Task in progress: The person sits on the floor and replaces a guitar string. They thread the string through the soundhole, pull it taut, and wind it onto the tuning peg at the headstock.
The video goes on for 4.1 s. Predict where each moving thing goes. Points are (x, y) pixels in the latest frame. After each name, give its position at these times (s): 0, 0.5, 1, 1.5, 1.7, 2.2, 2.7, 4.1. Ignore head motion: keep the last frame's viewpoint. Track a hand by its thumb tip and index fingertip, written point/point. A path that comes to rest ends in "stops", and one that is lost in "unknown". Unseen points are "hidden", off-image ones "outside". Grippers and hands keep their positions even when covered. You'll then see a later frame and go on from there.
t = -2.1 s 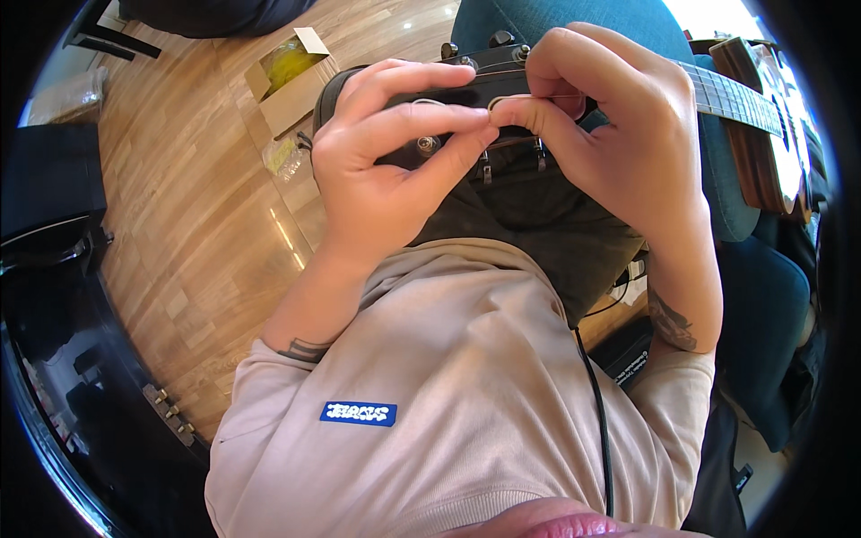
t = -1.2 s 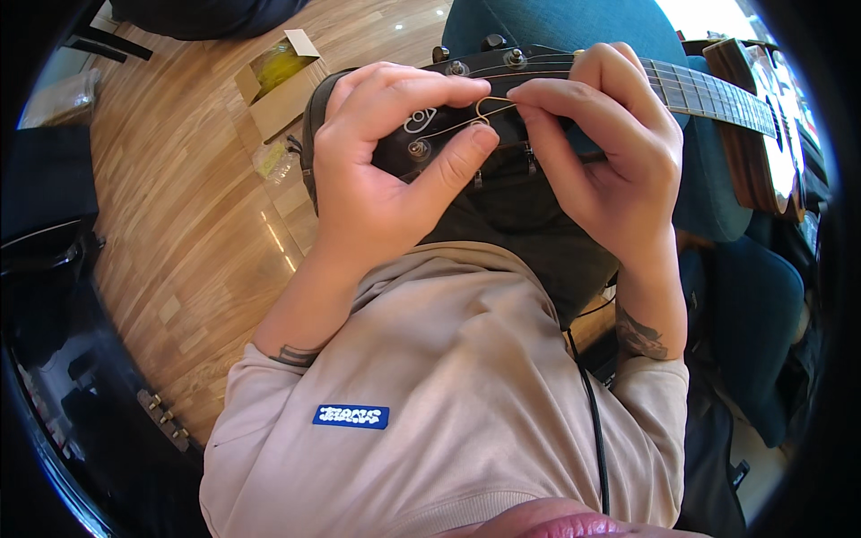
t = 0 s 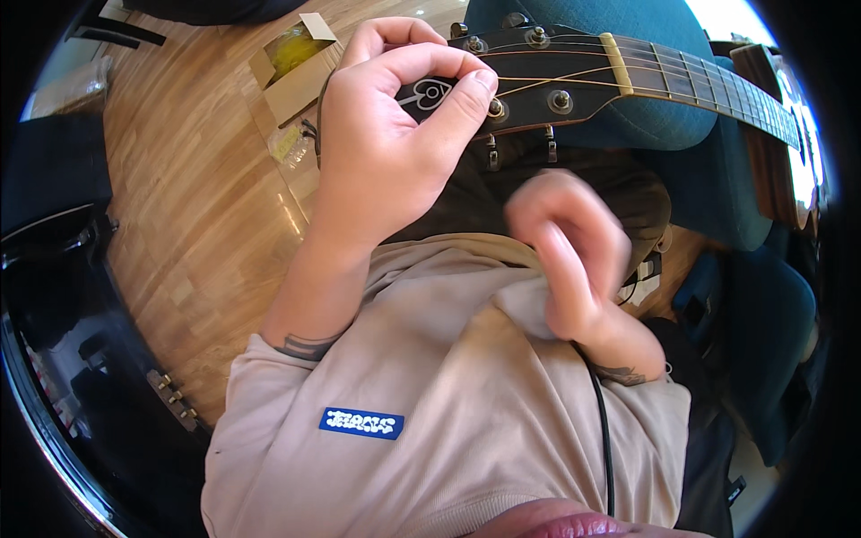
right hand: (523, 226)/(515, 204) (482, 170)/(474, 182) (515, 138)/(464, 154) (518, 135)/(468, 163) (508, 134)/(475, 170) (509, 144)/(463, 179) (460, 168)/(490, 165) (472, 162)/(471, 176)

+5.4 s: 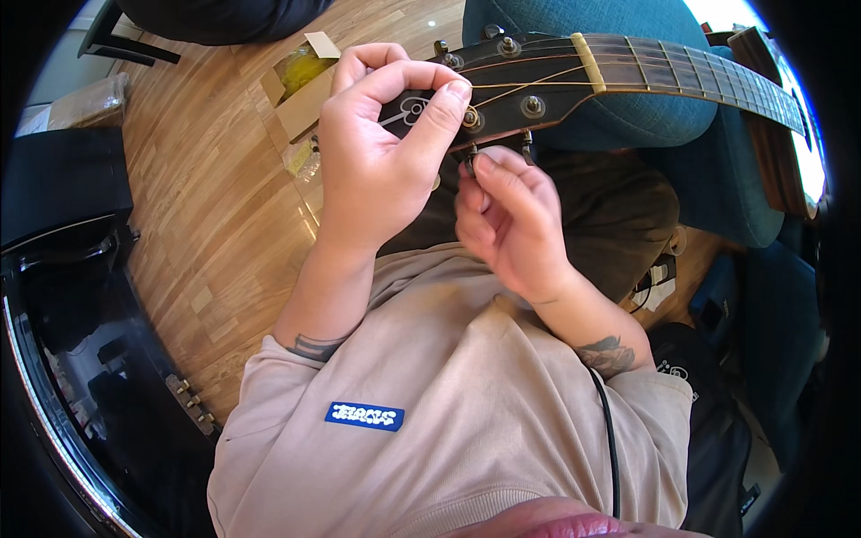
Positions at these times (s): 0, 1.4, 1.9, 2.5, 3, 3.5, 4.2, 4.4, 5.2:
right hand: (484, 162)/(475, 156) (471, 166)/(470, 157) (469, 167)/(471, 158) (467, 170)/(470, 152) (463, 180)/(475, 148) (475, 176)/(478, 151) (453, 177)/(487, 165) (465, 166)/(492, 158) (489, 147)/(465, 164)

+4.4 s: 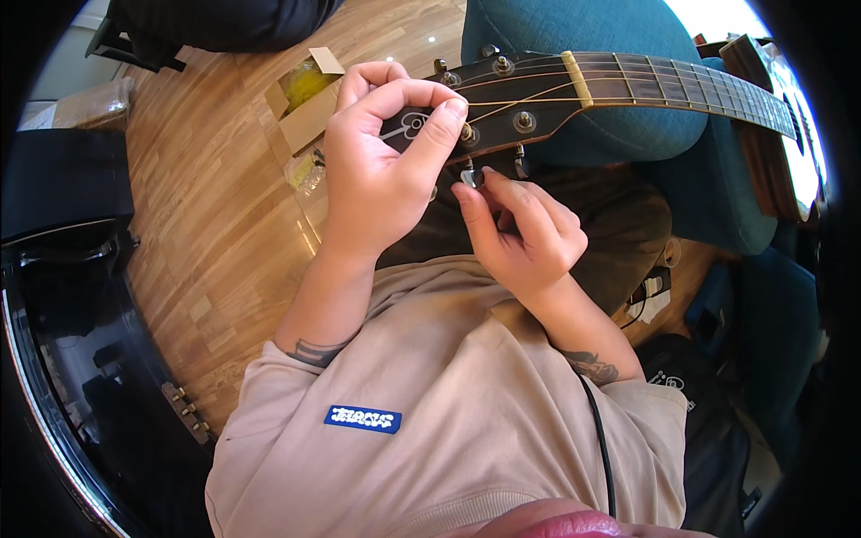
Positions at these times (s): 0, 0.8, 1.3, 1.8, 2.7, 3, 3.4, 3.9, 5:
right hand: (463, 181)/(489, 174) (486, 163)/(463, 179) (478, 169)/(456, 174) (472, 176)/(464, 172) (475, 167)/(471, 160) (470, 180)/(462, 167) (458, 189)/(469, 162) (462, 183)/(476, 165) (616, 100)/(618, 97)

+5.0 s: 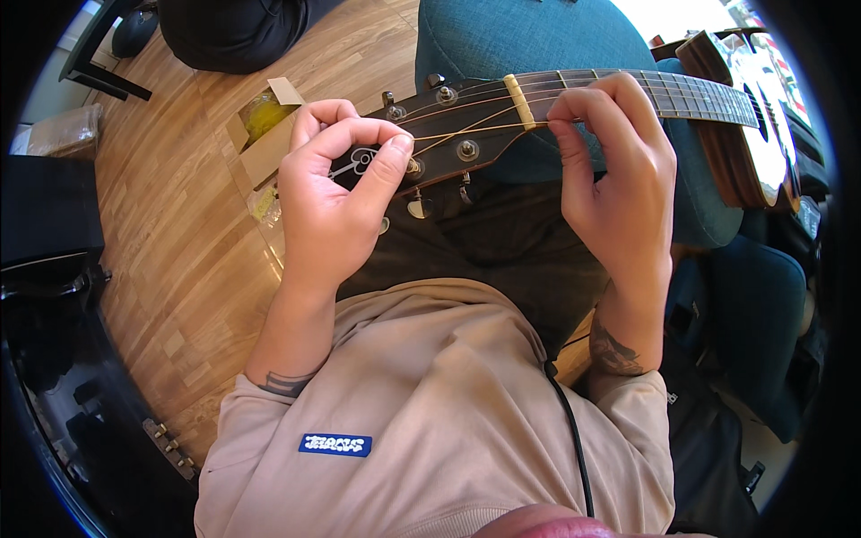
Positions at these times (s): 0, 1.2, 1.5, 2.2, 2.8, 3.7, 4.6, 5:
right hand: (565, 117)/(566, 115) (417, 212)/(439, 199) (410, 208)/(404, 228) (432, 194)/(410, 216) (407, 214)/(424, 200) (428, 194)/(409, 207) (416, 205)/(417, 198) (433, 190)/(412, 209)

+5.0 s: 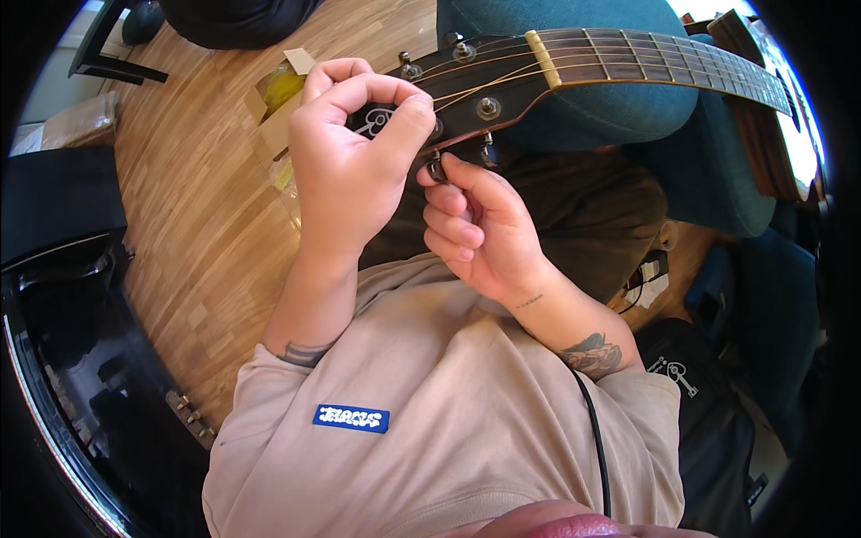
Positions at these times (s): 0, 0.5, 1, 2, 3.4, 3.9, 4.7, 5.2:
bronze guitar string: (488, 85) (483, 87) (446, 92) (497, 104) (492, 90) (493, 94) (503, 94) (494, 115)
metal guitar tuning key: (436, 171) (433, 168) (407, 173) (437, 177) hidden hidden (438, 182) (434, 194)
left hand: (425, 104)/(412, 98) (419, 109)/(407, 103) (390, 108)/(387, 106) (431, 116)/(429, 108) (437, 110)/(435, 100) (441, 112)/(437, 101) (451, 113)/(442, 111) (442, 131)/(428, 122)
right hand: (452, 155)/(430, 175) (429, 174)/(426, 176) (403, 189)/(419, 172) (452, 163)/(425, 183) (425, 188)/(451, 167) (454, 164)/(443, 163) (446, 180)/(430, 179) (415, 225)/(451, 205)

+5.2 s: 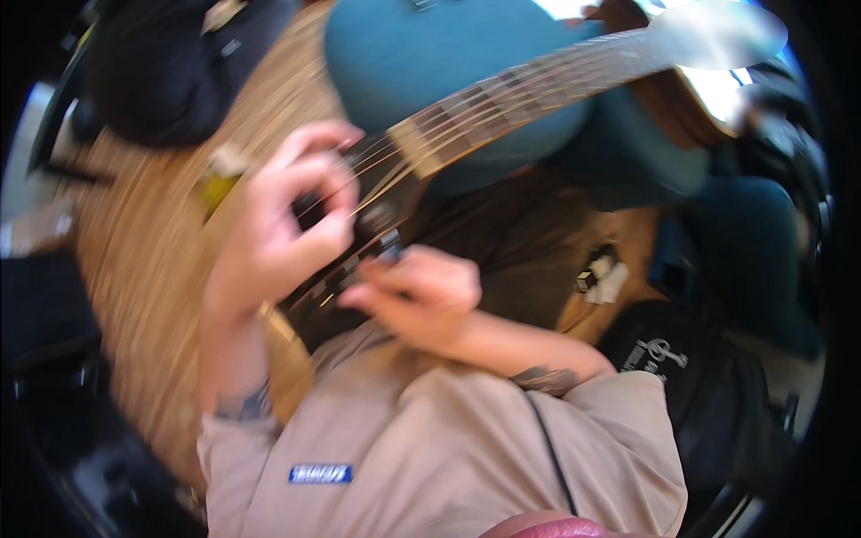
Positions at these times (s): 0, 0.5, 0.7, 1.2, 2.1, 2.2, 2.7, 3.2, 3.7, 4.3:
bronze guitar string: (383, 191) (388, 205) (391, 205) (391, 189) (389, 177) (387, 179) (391, 181) (387, 189) (386, 189) (394, 169)
metal guitar tuning key: (355, 270) (354, 281) (361, 279) (371, 279) (358, 263) (358, 265) (362, 269) (356, 268) (366, 265) hidden
left hand: (340, 219)/(329, 213) (337, 233)/(335, 225) (339, 229)/(335, 222) (342, 224)/(336, 212) (350, 212)/(345, 200) (346, 212)/(345, 200) (346, 212)/(345, 197) (329, 230)/(320, 216) (347, 239)/(334, 214) (348, 201)/(348, 195)
right hand: (346, 301)/(371, 277) (352, 292)/(377, 283) (357, 287)/(382, 290) (364, 284)/(377, 275) (370, 272)/(370, 258) (366, 269)/(368, 256) (366, 268)/(368, 285) (367, 260)/(362, 276) (371, 259)/(363, 267) (461, 162)/(479, 148)

